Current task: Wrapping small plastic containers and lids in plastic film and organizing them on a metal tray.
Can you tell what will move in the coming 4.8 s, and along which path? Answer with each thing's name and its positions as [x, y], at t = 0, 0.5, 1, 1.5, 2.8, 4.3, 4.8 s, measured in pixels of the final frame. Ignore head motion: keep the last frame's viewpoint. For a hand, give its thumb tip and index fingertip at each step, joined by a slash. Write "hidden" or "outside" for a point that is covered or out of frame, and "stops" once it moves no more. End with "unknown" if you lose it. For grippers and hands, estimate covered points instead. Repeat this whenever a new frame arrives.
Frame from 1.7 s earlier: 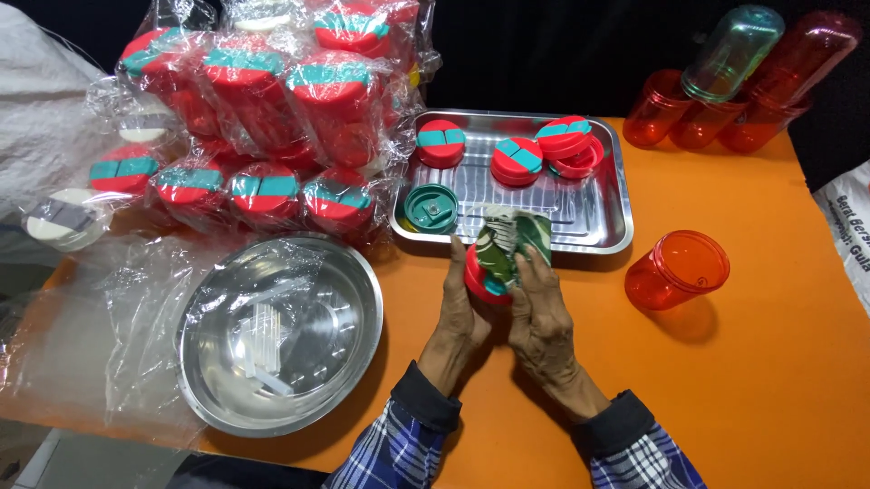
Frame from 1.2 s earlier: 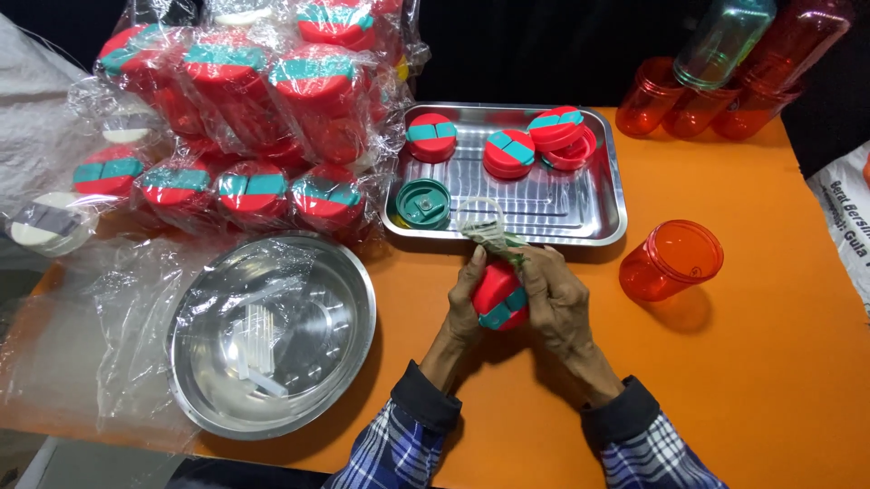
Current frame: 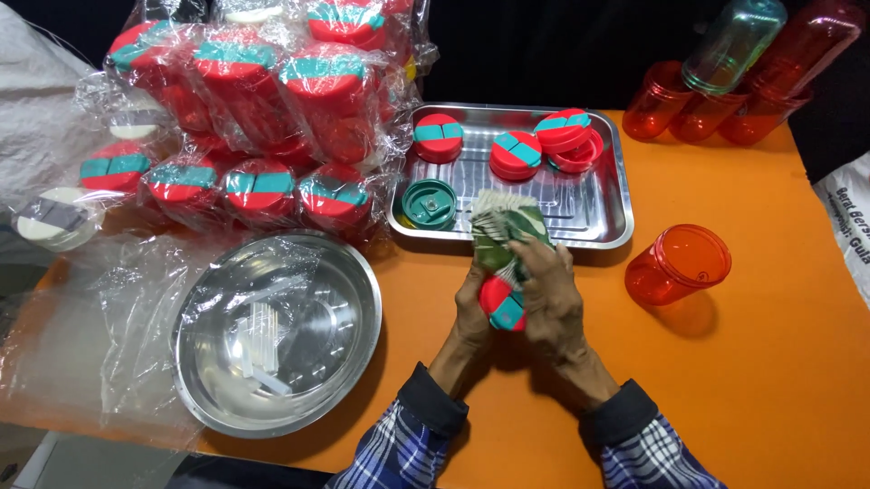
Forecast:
red lid with teal flaps: [504, 303] [497, 298] [491, 294] [488, 275] [466, 258] [522, 277] [528, 281]
green leaf-print cloth: [507, 231] [477, 252] [514, 237] [516, 237] [512, 253] [560, 347] [547, 351]
left hand: [492, 261]/[513, 234] [447, 239]/[473, 246] [458, 253]/[504, 251] [441, 243]/[484, 232] [442, 231]/[457, 237] [550, 297]/[522, 248] [548, 309]/[530, 256]
right hand: [532, 288]/[514, 243] [469, 325]/[470, 275] [509, 291]/[514, 252] [513, 290]/[514, 252] [478, 337]/[498, 267] [593, 295]/[566, 335] [546, 339]/[566, 311]

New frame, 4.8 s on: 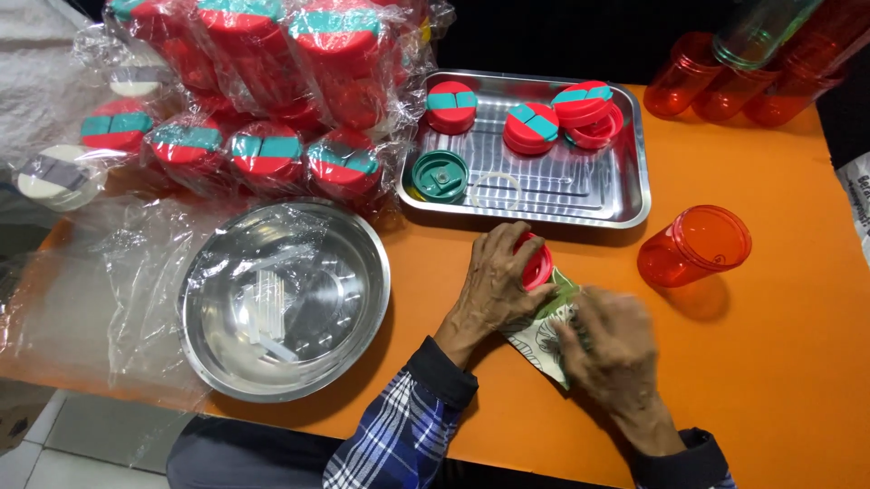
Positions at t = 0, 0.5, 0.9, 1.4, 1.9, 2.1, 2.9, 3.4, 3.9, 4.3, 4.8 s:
red lid with teal flaps: [534, 262] [530, 259] [503, 264] [497, 275] [497, 275] [497, 275] [497, 275] [513, 260] [494, 258] stops
green leaf-print cloth: [551, 333] [583, 306] [572, 306] [574, 322] stops
clear plastic straw: hidden hidden hidden hidden hidden hidden [507, 222] [542, 229] [527, 237] [515, 241] [509, 240]
left hand: [554, 291]/[539, 236] [558, 285]/[536, 242] [507, 288]/[498, 271] [228, 343]/[252, 304] [251, 326]/[261, 297] [256, 331]/[261, 294] [345, 306]/[341, 280] [537, 287]/[504, 229] [508, 274]/[500, 239] [499, 265]/[497, 248] [495, 264]/[496, 246]
right hand: [551, 322]/[573, 294] [552, 312]/[557, 289] [553, 327]/[551, 307] [356, 352]/[337, 347] [311, 334]/[306, 323] [324, 323]/[329, 319] [490, 237]/[492, 231] [530, 233]/[534, 227] [507, 245]/[508, 234] [499, 247]/[496, 237] [497, 250]/[495, 239]

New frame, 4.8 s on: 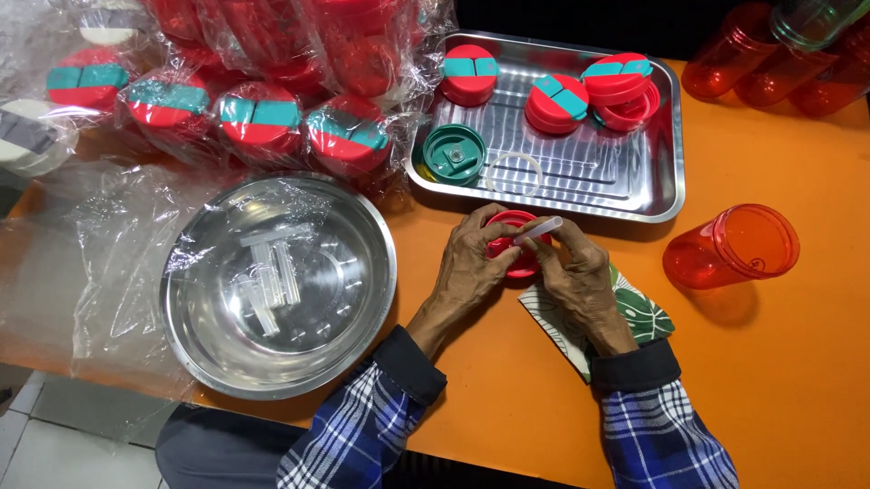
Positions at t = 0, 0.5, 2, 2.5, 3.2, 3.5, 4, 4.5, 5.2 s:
green leaf-print cloth: [595, 315] [595, 315] [595, 315] [595, 315] [595, 315] [595, 315] [595, 315] [606, 318] [708, 357]
clear plastic straw: [540, 230] [536, 233] [534, 236] [532, 232] [533, 234] [530, 234] [524, 231] [519, 238] [523, 243]
left hand: [519, 253]/[521, 234] [517, 253]/[521, 239] [519, 251]/[517, 242] [515, 250]/[517, 245] [516, 252]/[517, 240] [515, 250]/[517, 240] [516, 252]/[516, 240] [521, 257]/[516, 245] [547, 299]/[509, 222]
right hand: [524, 240]/[524, 228] [524, 242]/[531, 238] [520, 241]/[523, 236] [519, 239]/[531, 241] [519, 242]/[520, 234] [519, 241]/[525, 235] [512, 245]/[530, 218] [516, 336]/[551, 297] [672, 381]/[669, 337]

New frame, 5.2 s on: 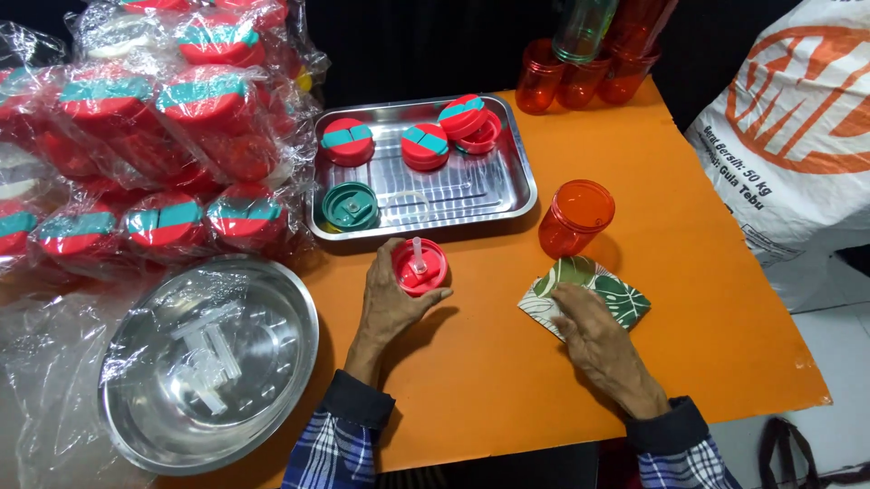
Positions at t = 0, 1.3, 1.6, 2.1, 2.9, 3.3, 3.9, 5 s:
red lid with teal flaps: [419, 266] [395, 260] [384, 259] [355, 257] [424, 223] [430, 235] [424, 246] [410, 238]
green leaf-print cloth: [587, 299] [543, 303] stops
translucent red cup: [575, 219] [482, 253] [457, 255] [439, 260] [450, 278] [450, 277] [426, 280] [417, 270]
clear plastic straw: [417, 254] [389, 236] [380, 228] [372, 225] hidden hidden hidden hidden
left hand: [450, 293]/[403, 241] [419, 278]/[371, 238] [387, 263]/[366, 228] [321, 257]/[325, 226] [448, 261]/[428, 186] [450, 277]/[439, 205] [450, 278]/[392, 217] [441, 275]/[395, 226]
right hand: [555, 323]/[551, 292] [455, 282]/[504, 229] [429, 282]/[473, 229] [418, 290]/[452, 229] [417, 282]/[438, 240] [421, 284]/[446, 240] [441, 288]/[450, 242] [409, 277]/[385, 211]

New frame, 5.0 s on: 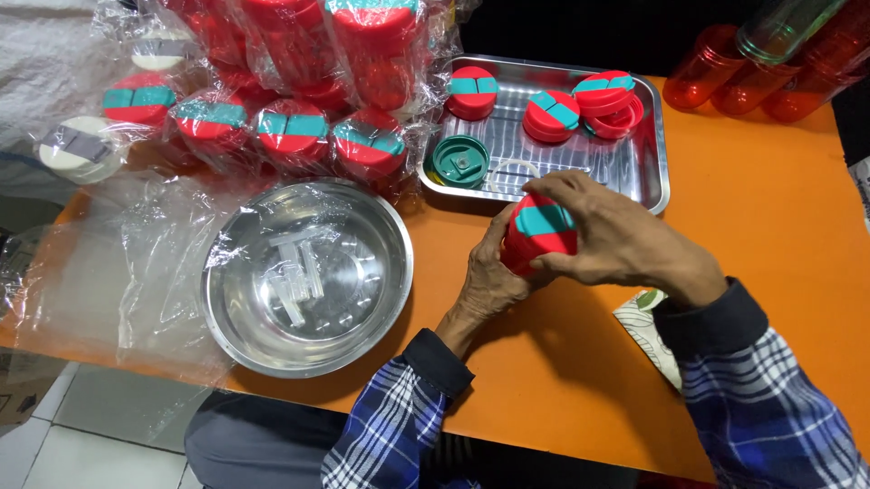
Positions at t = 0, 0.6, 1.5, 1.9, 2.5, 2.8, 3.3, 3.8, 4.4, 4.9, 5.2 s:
red lid with teal flaps: [545, 223] [547, 227] [543, 229] [544, 236] [547, 232] [544, 233] [543, 242] [544, 236] [541, 238] [551, 231] [556, 226]
left hand: [560, 269]/[524, 204] [565, 270]/[527, 206] [562, 273]/[526, 207] [567, 272]/[521, 205] [573, 278]/[522, 204] [566, 280]/[521, 207] [569, 283]/[520, 208] [566, 281]/[520, 211] [560, 281]/[516, 213] [556, 281]/[520, 210] [546, 285]/[516, 209]
right hand: [534, 263]/[524, 185] [532, 268]/[519, 190] [537, 268]/[535, 197] [551, 285]/[525, 196] [542, 290]/[542, 179] [533, 268]/[555, 206] [564, 287]/[527, 201] [528, 281]/[552, 194] [522, 272]/[558, 197] [514, 267]/[573, 188] [512, 274]/[596, 197]

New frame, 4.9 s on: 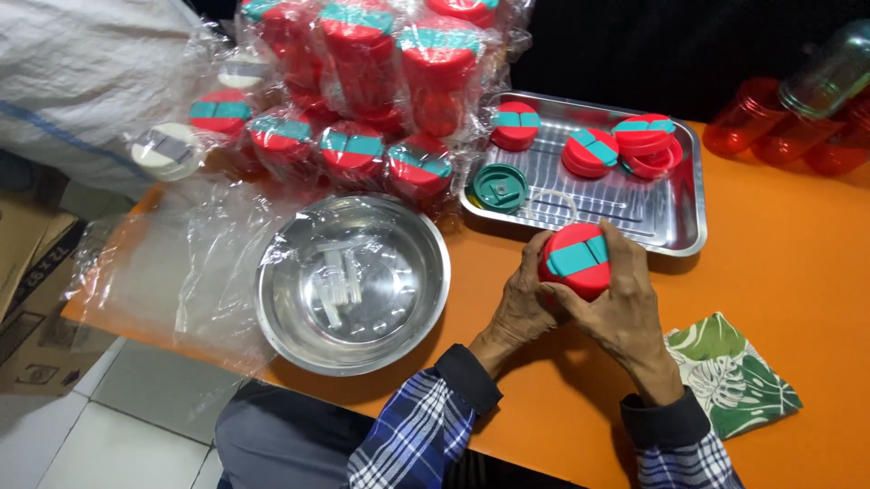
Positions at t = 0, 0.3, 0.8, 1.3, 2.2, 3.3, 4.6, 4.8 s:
red lid with teal flaps: [579, 258] [583, 254] [561, 263] [531, 278] stops
translucent red cup: [551, 276] [564, 283] [536, 290] [525, 296] stops
clear plastic bag: hidden hidden hidden [118, 313] [132, 273] [111, 272] outside outside
left hand: [581, 306]/[550, 235] [571, 309]/[547, 233] [487, 370]/[474, 353] [77, 391]/[80, 382] [37, 306]/[2, 304] [79, 299]/[81, 303] outside outside
right hand: [542, 287]/[604, 217] [539, 293]/[625, 227] [495, 343]/[525, 293] [207, 391]/[192, 341] [189, 363]/[212, 311] [157, 354]/[149, 299] [215, 356]/[209, 306] [166, 332]/[192, 302]

